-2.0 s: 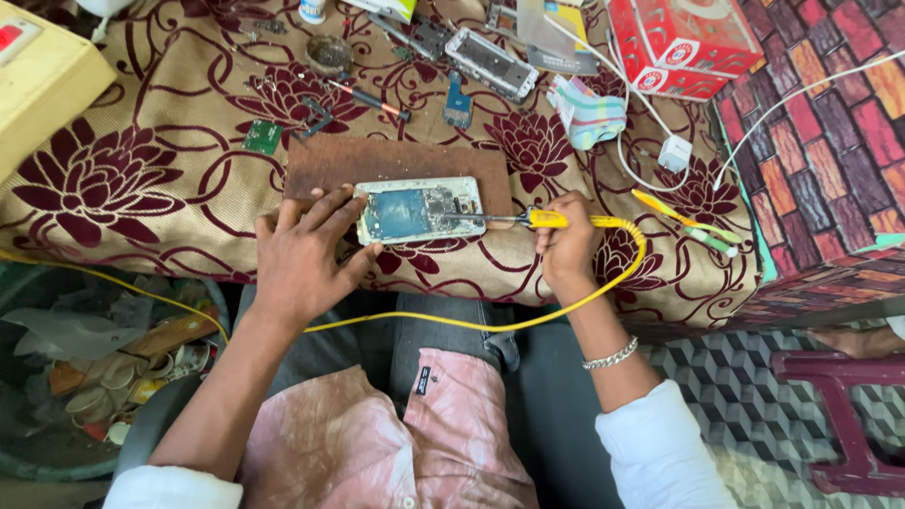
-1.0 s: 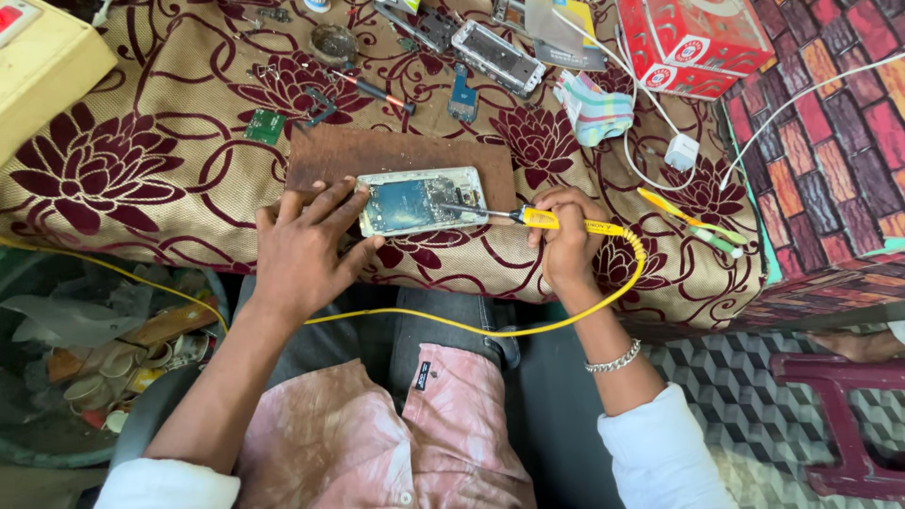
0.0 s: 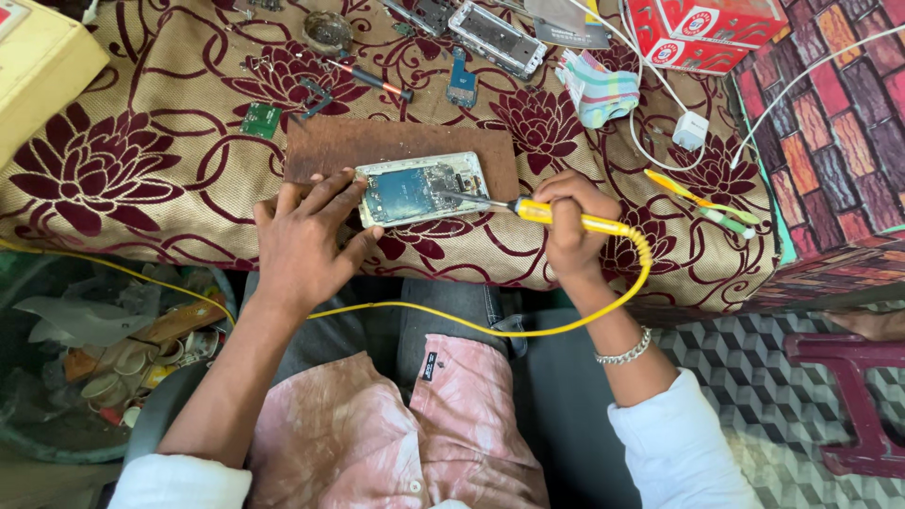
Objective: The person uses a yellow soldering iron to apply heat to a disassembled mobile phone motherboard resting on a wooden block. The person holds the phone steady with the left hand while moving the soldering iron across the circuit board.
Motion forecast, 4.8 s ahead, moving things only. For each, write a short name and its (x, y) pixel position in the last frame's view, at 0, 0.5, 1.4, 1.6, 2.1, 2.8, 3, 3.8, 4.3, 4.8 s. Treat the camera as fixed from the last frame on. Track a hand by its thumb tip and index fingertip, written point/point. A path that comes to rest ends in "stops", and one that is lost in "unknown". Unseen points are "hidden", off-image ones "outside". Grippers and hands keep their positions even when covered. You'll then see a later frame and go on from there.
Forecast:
yellow soldering iron: (536, 211) (548, 202) (575, 185) (567, 186) (552, 195) (548, 199) (550, 200) (544, 202) (542, 202) (526, 202)
right hand: (562, 200)/(544, 200) (570, 188)/(551, 192) (602, 172)/(573, 174) (597, 170)/(567, 173) (570, 183)/(554, 186) (565, 184)/(548, 189) (565, 185)/(549, 189) (564, 189)/(544, 195) (561, 189)/(542, 196) (546, 192)/(528, 197)

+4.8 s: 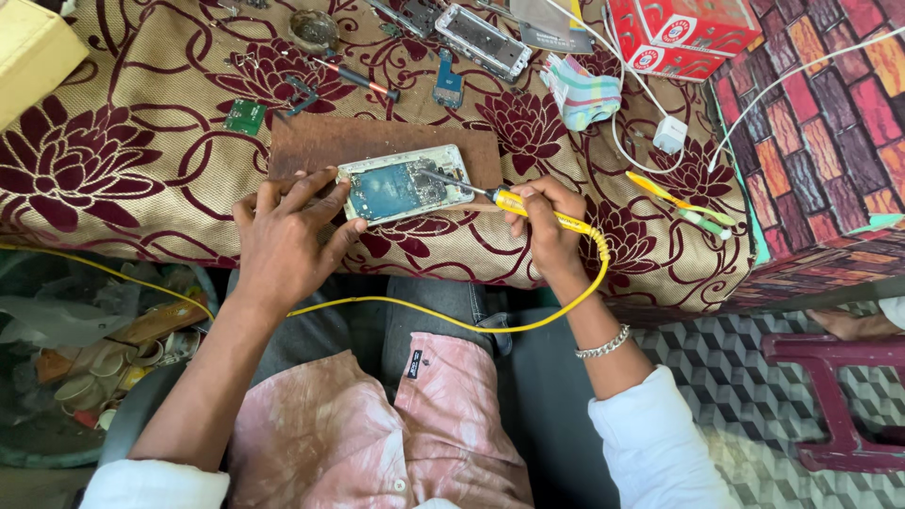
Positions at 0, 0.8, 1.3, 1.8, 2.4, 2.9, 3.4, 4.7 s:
yellow soldering iron: (513, 202) (525, 197) (521, 198) (525, 196) (538, 199) (539, 199) (535, 201) (519, 208)
right hand: (533, 192)/(515, 197) (541, 184)/(532, 188) (535, 185)/(523, 193) (541, 183)/(532, 187) (554, 186)/(547, 195) (559, 186)/(553, 190) (553, 189)/(549, 198) (540, 197)/(530, 206)

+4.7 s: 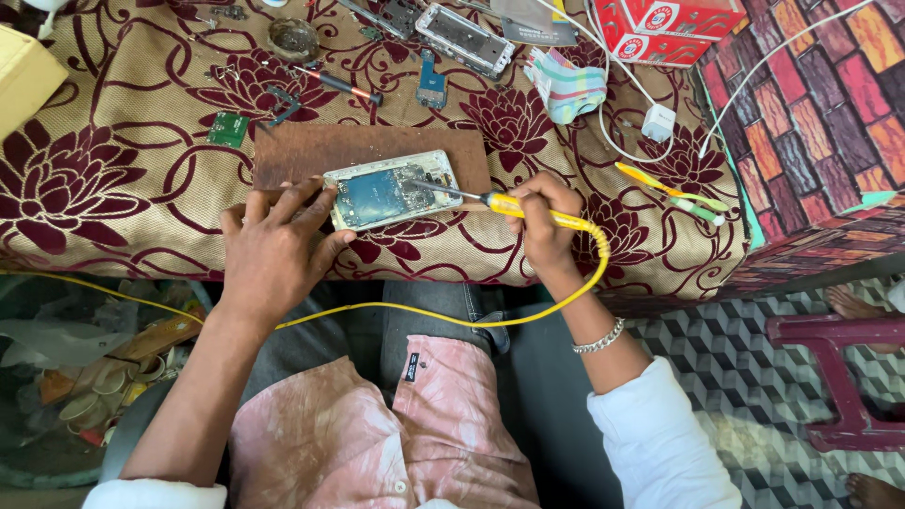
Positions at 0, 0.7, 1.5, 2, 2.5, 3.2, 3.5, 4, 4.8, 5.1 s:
yellow soldering iron: (506, 205) (496, 194) (735, 257) (506, 183) (503, 194) (500, 181) (513, 179) stops
left hand: (351, 241)/(330, 190) (326, 227)/(324, 187) (339, 235)/(311, 200) (336, 231)/(307, 210) (351, 235)/(326, 209) (346, 230)/(340, 195) (343, 226)/(339, 192) stops
right hand: (526, 193)/(517, 203) (520, 183)/(495, 185) (685, 252)/(762, 240) (489, 215)/(495, 182) (540, 185)/(504, 185) (529, 175)/(501, 173) (547, 172)/(518, 170) (532, 183)/(523, 177) stops

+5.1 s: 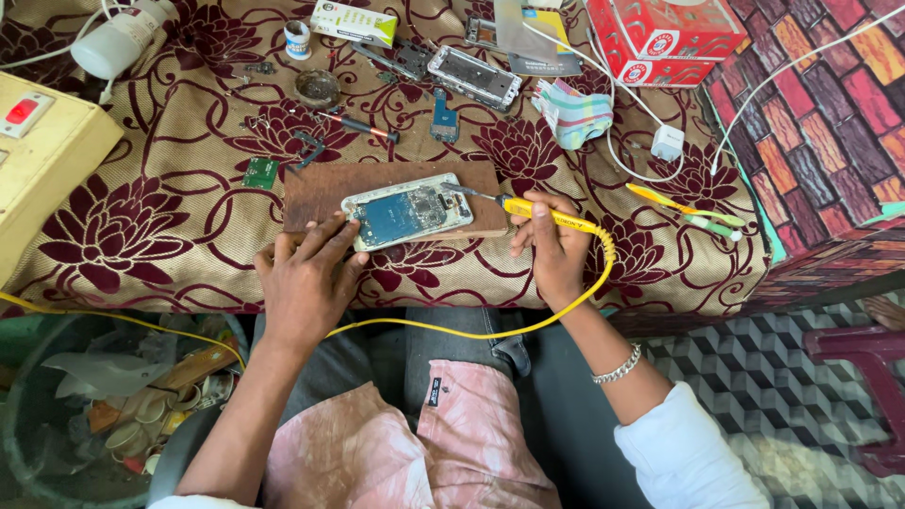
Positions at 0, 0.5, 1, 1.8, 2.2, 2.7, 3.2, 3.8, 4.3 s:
yellow soldering iron: (520, 208) (522, 204) (520, 207) (523, 211) (526, 211) (500, 212) (496, 212) (489, 222) (511, 217)
right hand: (540, 208)/(527, 198) (543, 205)/(530, 194) (554, 197)/(525, 199) (549, 198)/(532, 205) (548, 198)/(534, 210) (529, 201)/(500, 213) (524, 208)/(500, 204) (511, 218)/(491, 217) (543, 207)/(513, 212)

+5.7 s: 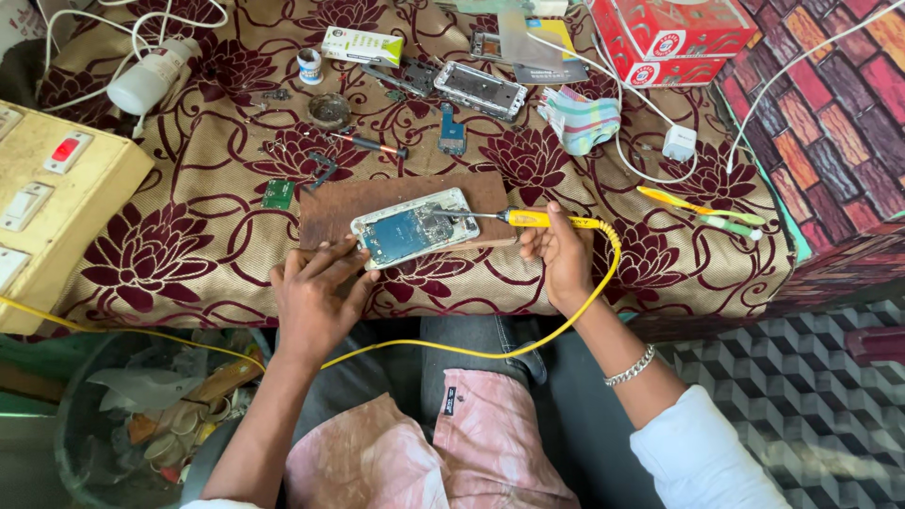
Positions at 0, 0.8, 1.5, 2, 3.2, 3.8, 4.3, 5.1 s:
yellow soldering iron: (526, 218) (525, 218) (521, 215) (501, 227) (537, 201) (534, 218) (529, 224) (536, 215)
right hand: (557, 206)/(530, 219) (549, 206)/(531, 217) (547, 204)/(529, 209) (517, 219)/(511, 218) (567, 184)/(543, 196) (559, 195)/(544, 212) (551, 202)/(539, 216) (565, 192)/(544, 207)

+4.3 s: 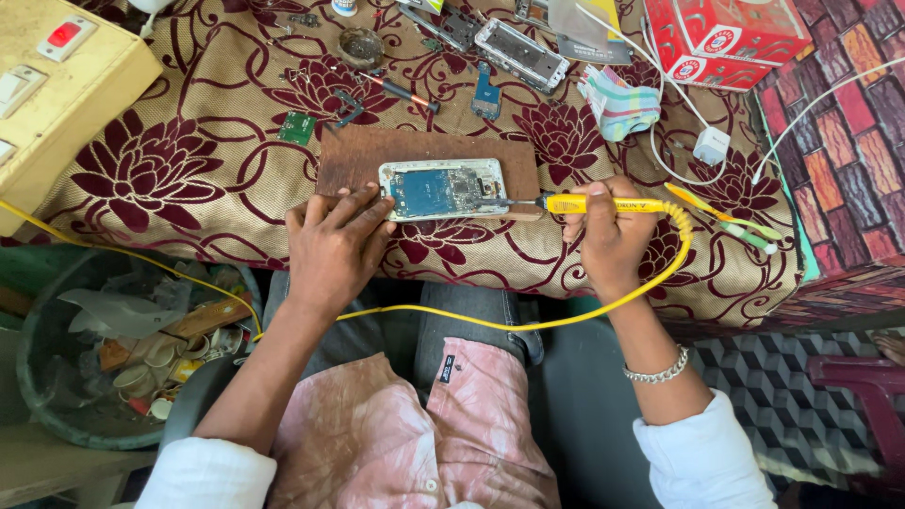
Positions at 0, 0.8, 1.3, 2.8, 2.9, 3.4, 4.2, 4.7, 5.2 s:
yellow soldering iron: (567, 204) (574, 195) (562, 200) (558, 191) (561, 190) (582, 184) stops
right hand: (596, 184)/(579, 197) (611, 175)/(584, 188) (594, 182)/(574, 196) (588, 181)/(567, 188) (593, 179)/(569, 188) (614, 172)/(585, 185) stops

